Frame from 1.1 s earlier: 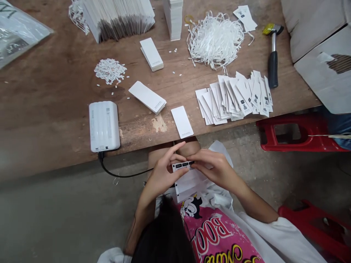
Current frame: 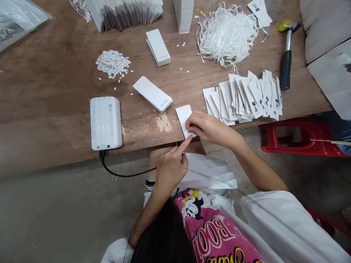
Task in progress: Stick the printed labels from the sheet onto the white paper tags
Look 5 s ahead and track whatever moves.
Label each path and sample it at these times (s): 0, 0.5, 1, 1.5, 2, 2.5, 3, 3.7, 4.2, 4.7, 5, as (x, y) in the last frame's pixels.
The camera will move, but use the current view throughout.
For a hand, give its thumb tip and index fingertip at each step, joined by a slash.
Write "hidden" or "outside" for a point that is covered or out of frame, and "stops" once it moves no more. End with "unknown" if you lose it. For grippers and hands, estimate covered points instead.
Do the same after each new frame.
white label backing sheet: (206, 172) (205, 172) (206, 172) (211, 173) (207, 179) (200, 182) (211, 176) (208, 171) (202, 168) (209, 170) (211, 170)
white paper tag: (185, 120) (185, 120) (185, 120) (282, 92) hidden hidden hidden hidden hidden hidden hidden
white paper tag: hidden hidden hidden (188, 123) (188, 123) (188, 123) (188, 123) (188, 123) (188, 125) (254, 100) (255, 100)
small printed label: hidden hidden hidden hidden (195, 165) (194, 167) (196, 134) (193, 132) (189, 133) (257, 105) hidden
small printed label: hidden hidden hidden (181, 166) (189, 167) hidden hidden hidden hidden hidden hidden
left hand: (182, 155)/(189, 135) (181, 156)/(187, 133) (183, 157)/(186, 136) (184, 162)/(180, 136) (199, 163)/(192, 143) (194, 160)/(190, 148) (186, 151)/(191, 137) (182, 153)/(189, 136) (177, 151)/(172, 137) (181, 154)/(176, 138) (186, 150)/(182, 131)
right hand: (190, 127)/(189, 131) (189, 127)/(187, 131) (192, 142)/(183, 135) (274, 112)/(277, 101) (201, 161)/(193, 156) (198, 167)/(192, 164) (198, 130)/(196, 134) (190, 129)/(186, 129) (194, 146)/(186, 139) (257, 122)/(262, 110) (279, 126)/(278, 112)

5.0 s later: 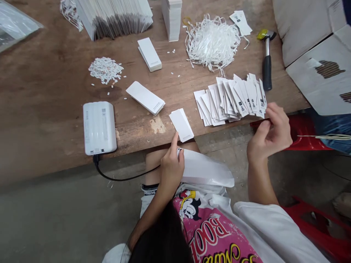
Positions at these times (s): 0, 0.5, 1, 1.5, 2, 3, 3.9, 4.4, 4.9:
white label backing sheet: (205, 168) (200, 172) (197, 172) (196, 174) (199, 161) (205, 164) (207, 169) (209, 182) (205, 194)
white paper tag: (183, 125) (183, 125) (183, 125) (183, 125) (183, 125) (183, 125) (183, 125) (267, 93) (187, 126)
small printed label: hidden (185, 156) (188, 163) (188, 166) (197, 138) (189, 130) (186, 129) hidden hidden
left hand: (180, 150)/(176, 133) (182, 152)/(182, 155) unknown
right hand: (262, 122)/(259, 110) (189, 156)/(183, 151) (193, 163)/(185, 162) (192, 164)/(185, 165) (199, 137)/(197, 141) (188, 126)/(188, 131) (190, 138)/(182, 133) (260, 111)/(254, 102) (190, 138)/(181, 135)

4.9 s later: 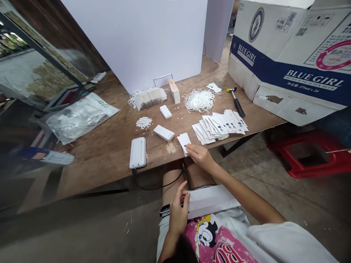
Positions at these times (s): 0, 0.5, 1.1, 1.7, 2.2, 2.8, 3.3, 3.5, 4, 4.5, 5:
white label backing sheet: (211, 199) (212, 197) (201, 210) (195, 232) (162, 215) (151, 199) (167, 195) (171, 188) (170, 177) (170, 173) (171, 177)
white paper tag: (186, 142) (240, 126) hidden hidden hidden hidden hidden hidden hidden hidden hidden
small printed label: hidden hidden hidden hidden (205, 188) (182, 181) (200, 183) (199, 177) (194, 166) (192, 163) (192, 145)
left hand: (188, 192)/(186, 182) (187, 208)/(188, 205) (175, 238)/(175, 239) (154, 248)/(152, 227) (126, 237)/(120, 222) (125, 204)/(116, 191) (194, 180)/(197, 183) (196, 174)/(198, 179) (191, 166)/(190, 159) (190, 164)/(188, 155) (189, 161)/(191, 150)
right hand: (191, 151)/(184, 150) (248, 136)/(238, 133) (239, 213)/(236, 202) (245, 217)/(244, 202) (204, 198)/(199, 182) (179, 189)/(177, 162) (201, 180)/(199, 171) (199, 176)/(195, 170) (195, 162)/(189, 162) (195, 162)/(190, 162) (194, 144)/(193, 145)

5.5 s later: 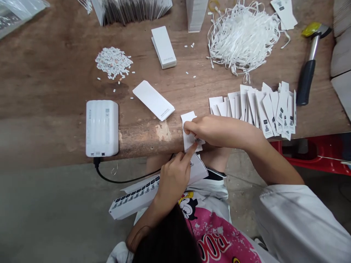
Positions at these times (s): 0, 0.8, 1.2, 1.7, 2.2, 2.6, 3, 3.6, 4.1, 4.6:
white label backing sheet: (156, 188) (156, 189) (155, 189) (154, 191) (155, 193) (154, 197) (155, 195) (152, 198) stops
white paper tag: (191, 129) (191, 129) (191, 129) (191, 129) (191, 129) (198, 134) (288, 111) hidden hidden hidden
small printed label: hidden hidden hidden hidden hidden hidden hidden (197, 180) (208, 173) (195, 144)
left hand: (187, 160)/(195, 143) (186, 160)/(195, 143) (186, 160)/(195, 143) (185, 162)/(195, 142) (186, 162)/(183, 143) (186, 162)/(183, 142) (189, 167)/(188, 149) (197, 178)/(195, 158) (192, 173)/(194, 150) (182, 165)/(193, 149)
right hand: (201, 134)/(193, 135) (202, 135)/(189, 137) (201, 137)/(187, 138) (201, 131)/(189, 131) (203, 151)/(190, 141) (209, 158)/(200, 150) (279, 144)/(296, 131) (200, 177)/(193, 173) (212, 171)/(210, 176) (192, 139)/(191, 144)

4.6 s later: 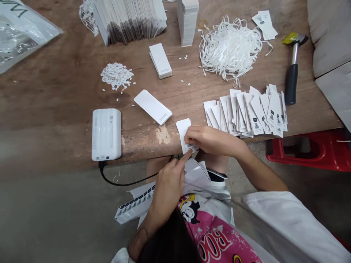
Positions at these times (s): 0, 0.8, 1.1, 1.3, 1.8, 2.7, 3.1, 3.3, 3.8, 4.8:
white label backing sheet: (154, 195) (153, 194) (153, 194) (154, 196) (156, 197) (158, 193) (156, 192) (157, 192) (159, 189) (156, 193)
white paper tag: (185, 134) (185, 134) (185, 134) (187, 138) (268, 133) hidden hidden hidden hidden hidden
small printed label: hidden hidden hidden hidden hidden (199, 181) (197, 189) (201, 169) (190, 143) (188, 141)
left hand: (182, 166)/(191, 150) (180, 166)/(189, 145) (181, 163)/(183, 147) (181, 163)/(181, 146) (182, 164)/(174, 140) (195, 180)/(192, 157) (201, 186)/(193, 154) (194, 176)/(185, 146) (185, 168)/(186, 145) (185, 172)/(189, 147)
right hand: (190, 140)/(189, 145) (196, 135)/(184, 128) (197, 155)/(186, 149) (197, 157)/(188, 154) (259, 143)/(271, 131) (202, 177)/(195, 171) (204, 190)/(198, 191) (207, 172)/(205, 177) (190, 142)/(182, 140) (197, 152)/(187, 138)

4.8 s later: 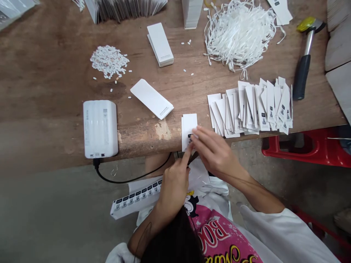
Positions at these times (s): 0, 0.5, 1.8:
white paper tag: (190, 131) (220, 144) hidden
small printed label: (190, 137) (228, 148) hidden
left hand: (185, 169)/(190, 144) (187, 168)/(179, 144) (196, 186)/(193, 157)
right hand: (199, 149)/(190, 135) (233, 155)/(236, 154) (200, 186)/(195, 186)

